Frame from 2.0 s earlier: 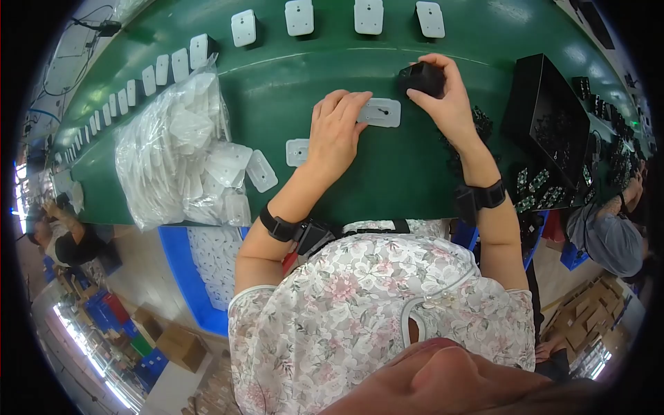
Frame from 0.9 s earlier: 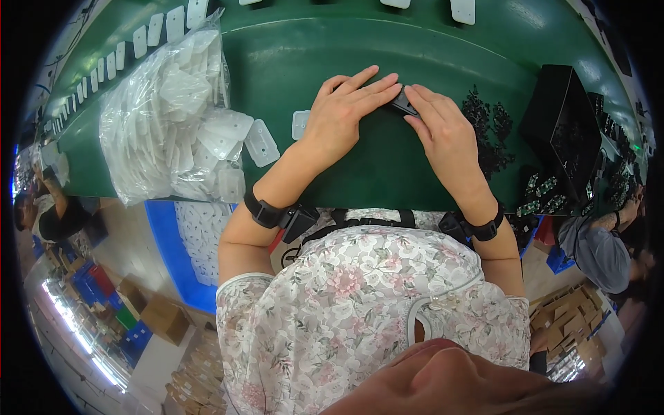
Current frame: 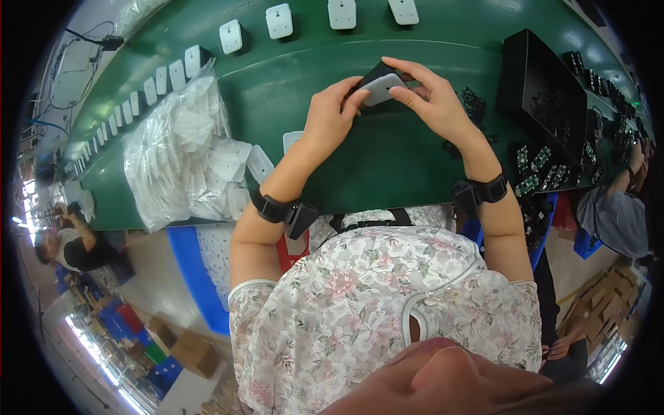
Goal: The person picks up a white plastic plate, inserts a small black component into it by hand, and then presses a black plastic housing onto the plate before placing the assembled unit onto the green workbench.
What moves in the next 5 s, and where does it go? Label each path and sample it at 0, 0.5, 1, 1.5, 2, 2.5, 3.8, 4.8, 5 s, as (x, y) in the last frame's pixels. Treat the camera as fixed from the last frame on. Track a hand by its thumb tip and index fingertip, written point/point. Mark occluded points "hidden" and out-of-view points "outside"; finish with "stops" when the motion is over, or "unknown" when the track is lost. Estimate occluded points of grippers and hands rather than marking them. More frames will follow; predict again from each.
white plastic plate: (380, 89) (432, 69) (445, 10) (452, 12) (458, 17) stops
black plastic housing: (373, 76) (443, 52) hidden hidden hidden hidden hidden hidden hidden
white plastic plate: (293, 142) (293, 142) (293, 142) (293, 142) (293, 142) (310, 141) hidden (367, 109) (362, 99)
left hand: (367, 94)/(363, 80) (421, 71)/(420, 69) (445, 12)/(441, 21) (451, 16)/(437, 22) (376, 150)/(372, 136) (302, 152)/(298, 123) (329, 93)/(330, 82) (357, 102)/(360, 96) (355, 98)/(358, 88)
right hand: (393, 91)/(385, 62) (441, 70)/(449, 43) (497, 148)/(506, 141) (546, 170)/(556, 165) (487, 160)/(504, 138) (453, 123)/(454, 115) (358, 101)/(344, 92) (376, 100)/(376, 93) (377, 98)/(378, 92)

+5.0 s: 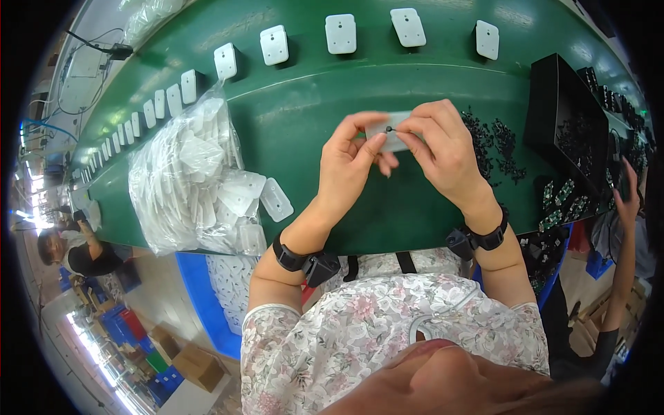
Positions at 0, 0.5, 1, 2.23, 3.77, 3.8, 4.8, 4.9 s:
white plastic plate: (389, 132) (395, 121) (391, 124) (358, 135) hidden hidden (408, 135) (420, 133)
black plastic housing: hidden hidden hidden (546, 184) (388, 159) (388, 158) (407, 110) (417, 106)
left hand: (382, 131)/(385, 119) (386, 136)/(388, 132) (384, 133)/(383, 133) (353, 114)/(339, 102) (359, 174)/(370, 143) (364, 172)/(373, 141) (389, 141)/(387, 132) (403, 135)/(401, 127)
right hand: (406, 132)/(408, 126) (403, 131)/(409, 127) (407, 127)/(416, 119) (532, 187)/(551, 167) (398, 171)/(381, 142) (401, 167)/(384, 137) (417, 134)/(415, 100) (432, 129)/(429, 96)

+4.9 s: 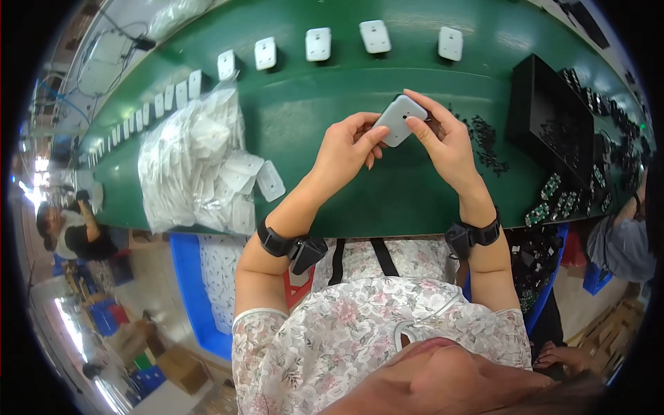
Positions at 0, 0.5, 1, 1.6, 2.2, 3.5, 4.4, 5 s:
white plastic plate: (399, 120) (415, 36) (417, 36) (404, 39) stops
white plastic plate: (270, 181) (270, 181) (270, 181) (272, 180) (337, 172) (370, 118) (372, 123) (347, 126)
small black component: hidden hidden hidden hidden (385, 142) (372, 131) (372, 130) (342, 124)
left hand: (385, 124)/(386, 121) (409, 39)/(412, 52) (400, 38)/(390, 48) (296, 190)/(268, 184) (324, 180)/(317, 154) (369, 137)/(370, 133) (367, 132)/(371, 134) (329, 116)/(331, 112)
right hand: (411, 117)/(410, 91) (502, 157)/(501, 141) (440, 163)/(445, 152) (442, 142)/(444, 142) (390, 145)/(390, 143) (380, 131)/(385, 130) (383, 129)/(390, 114) (411, 135)/(427, 126)

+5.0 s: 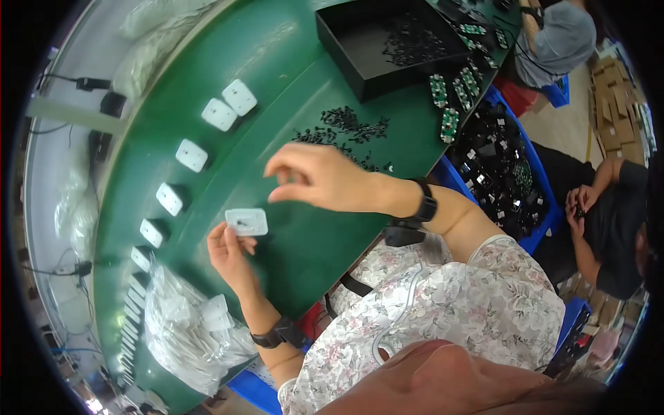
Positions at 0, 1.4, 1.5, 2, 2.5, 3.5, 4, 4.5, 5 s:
white plastic plate: (246, 222) hidden hidden hidden (257, 233) (266, 61) (259, 69) stops
black plastic housing: hidden (270, 235) (273, 236) (274, 234) (256, 215) hidden hidden hidden hidden
white plastic plate: (216, 312) (216, 312) (216, 312) (216, 312) (216, 312) (216, 312) (216, 312) (215, 299) (214, 282)
left hand: (229, 227)/(229, 221) (258, 260)/(249, 235) (260, 260)/(256, 234) (272, 259)/(262, 233) (269, 232)/(253, 221) (265, 64)/(270, 72) (296, 68)/(273, 78) (231, 290)/(216, 293) (233, 274)/(218, 267)
right hand: (279, 195)/(284, 175) (293, 231)/(267, 227) (291, 231)/(265, 227) (294, 230)/(267, 227) (266, 220)/(241, 201) (381, 105)/(373, 95) (355, 139)/(356, 135) (341, 127)/(339, 123) (322, 135)/(324, 131)

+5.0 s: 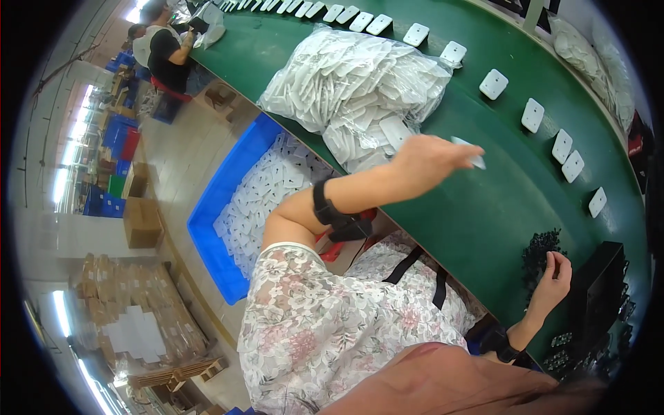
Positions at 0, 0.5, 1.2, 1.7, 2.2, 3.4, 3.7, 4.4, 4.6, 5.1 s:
white plastic plate: (469, 153) (532, 191) (528, 203) (531, 199) (529, 200) (484, 176) (488, 181) (495, 216) (487, 205) (493, 208)
black plastic housing: hidden hidden hidden hidden hidden hidden (559, 332) (496, 266) (504, 219) (495, 213)
small black component: hidden hidden (523, 206) (519, 206) (519, 204) (481, 168) (485, 182) (495, 217) hidden hidden
left hand: (464, 169)/(470, 153) (517, 201)/(527, 193) (518, 203)/(520, 203) (515, 203)/(520, 198) (516, 203)/(514, 201) (491, 153)/(491, 155) (496, 176)/(496, 149) (473, 208)/(501, 197) (472, 199)/(503, 189) (464, 200)/(495, 202)
right hand: (552, 252)/(554, 253) (546, 208)/(550, 195) (526, 213)/(534, 208) (525, 214)/(532, 215) (521, 210)/(525, 215) (567, 304)/(571, 314) (554, 321)/(566, 334) (489, 280)/(507, 263) (499, 239)/(514, 219) (493, 232)/(504, 209)

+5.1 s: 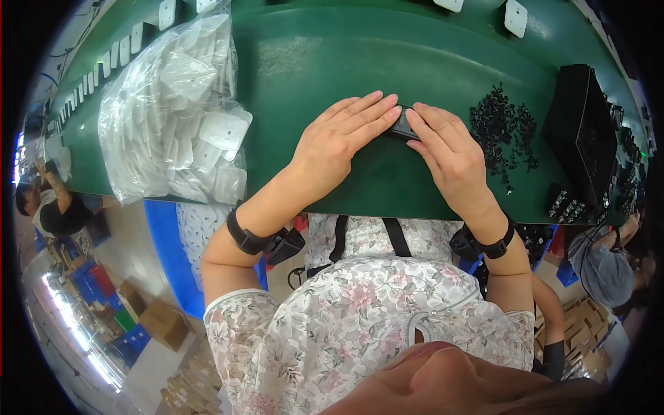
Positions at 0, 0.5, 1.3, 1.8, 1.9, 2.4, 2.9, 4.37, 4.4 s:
white plastic plate: (397, 119) (406, 120) (492, 31) outside outside outside (478, 4) stops
black plastic housing: (405, 121) (417, 106) hidden hidden hidden hidden hidden hidden hidden
white plastic plate: (224, 131) (224, 131) (224, 131) (224, 131) (224, 131) (224, 131) (224, 131) (442, 98) (442, 99)
left hand: (357, 130)/(396, 108) (389, 119)/(398, 85) (481, 33)/(477, 43) outside/(458, 8) outside/(451, 5) (457, 4)/(435, 2) (331, 118)/(316, 107) (430, 96)/(434, 88) (429, 95)/(432, 88)
right hand: (418, 142)/(412, 112) (424, 123)/(422, 85) (561, 86)/(555, 63) (589, 111)/(582, 93) (591, 113)/(585, 95) (556, 81)/(552, 75) (483, 98)/(495, 96) (448, 101)/(449, 80) (448, 101)/(449, 84)

